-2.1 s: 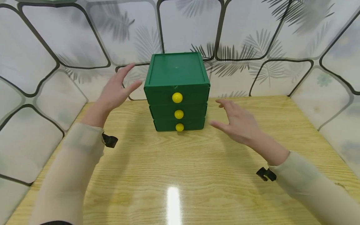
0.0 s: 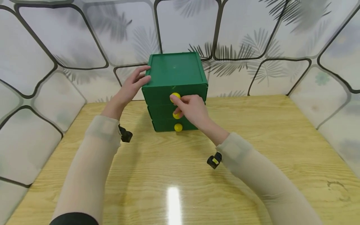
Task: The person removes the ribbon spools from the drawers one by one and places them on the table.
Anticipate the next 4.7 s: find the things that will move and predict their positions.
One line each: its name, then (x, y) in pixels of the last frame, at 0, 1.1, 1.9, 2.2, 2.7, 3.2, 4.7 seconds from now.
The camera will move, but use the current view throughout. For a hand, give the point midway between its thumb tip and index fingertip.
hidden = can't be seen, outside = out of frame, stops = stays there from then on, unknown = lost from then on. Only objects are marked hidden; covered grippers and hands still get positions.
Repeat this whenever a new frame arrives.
green drawer with yellow knob: (175, 94) (175, 94) (175, 99) (175, 103) (175, 108) (174, 113) (174, 116)
right hand: (172, 103) (171, 103) (172, 114) (171, 119) (170, 125) (169, 131) (199, 133)

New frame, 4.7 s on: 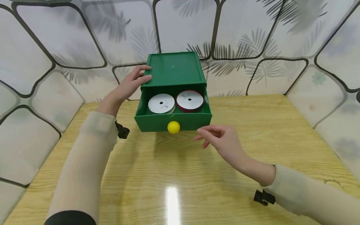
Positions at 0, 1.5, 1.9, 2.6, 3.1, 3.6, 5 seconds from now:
right hand: (198, 132) (198, 80) (180, 84) (161, 97) (157, 100) (157, 102) (159, 106)

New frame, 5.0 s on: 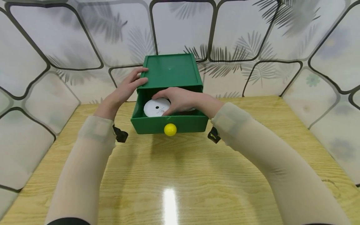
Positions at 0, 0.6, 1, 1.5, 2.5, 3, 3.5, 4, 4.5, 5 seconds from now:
white spool of pale ribbon: (157, 108) (159, 106) (162, 103) (171, 98) (204, 82) (221, 79) (227, 88) (225, 99) (226, 110) (224, 116)
right hand: (156, 107) (158, 105) (161, 102) (170, 99) (202, 83) (218, 81) (224, 90) (223, 100) (224, 110) (222, 115)

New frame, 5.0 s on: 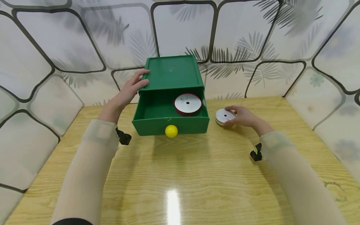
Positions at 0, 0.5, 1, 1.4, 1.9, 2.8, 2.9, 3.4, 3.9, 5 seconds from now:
white spool of red ribbon: (188, 104) (188, 104) (188, 104) (188, 104) (188, 104) (188, 104) (188, 104) (187, 104) (184, 105) (179, 107)
right hand: (224, 116) (223, 118) (223, 116) (224, 101) (218, 90) (189, 101) (187, 102) (186, 107) (185, 108) (177, 106)

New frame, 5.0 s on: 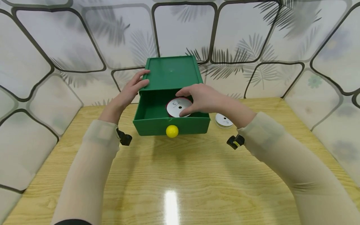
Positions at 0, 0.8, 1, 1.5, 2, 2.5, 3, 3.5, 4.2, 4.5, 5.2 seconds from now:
white spool of red ribbon: (180, 108) (177, 110) (177, 110) (177, 109) (179, 105) (189, 97) (203, 90) (226, 86) (246, 97) (249, 100) (251, 111)
right hand: (178, 106) (175, 110) (175, 110) (175, 110) (177, 107) (186, 99) (200, 92) (222, 88) (242, 97) (246, 101) (247, 111)

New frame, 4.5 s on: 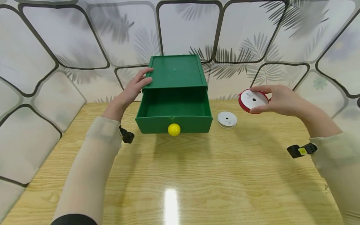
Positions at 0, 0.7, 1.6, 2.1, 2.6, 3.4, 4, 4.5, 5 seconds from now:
white spool of red ribbon: (253, 101) (254, 112) (247, 119) stops
right hand: (249, 101) (250, 111) (245, 118) (244, 118) (245, 113) (235, 122) (199, 138) (177, 137) (171, 135)

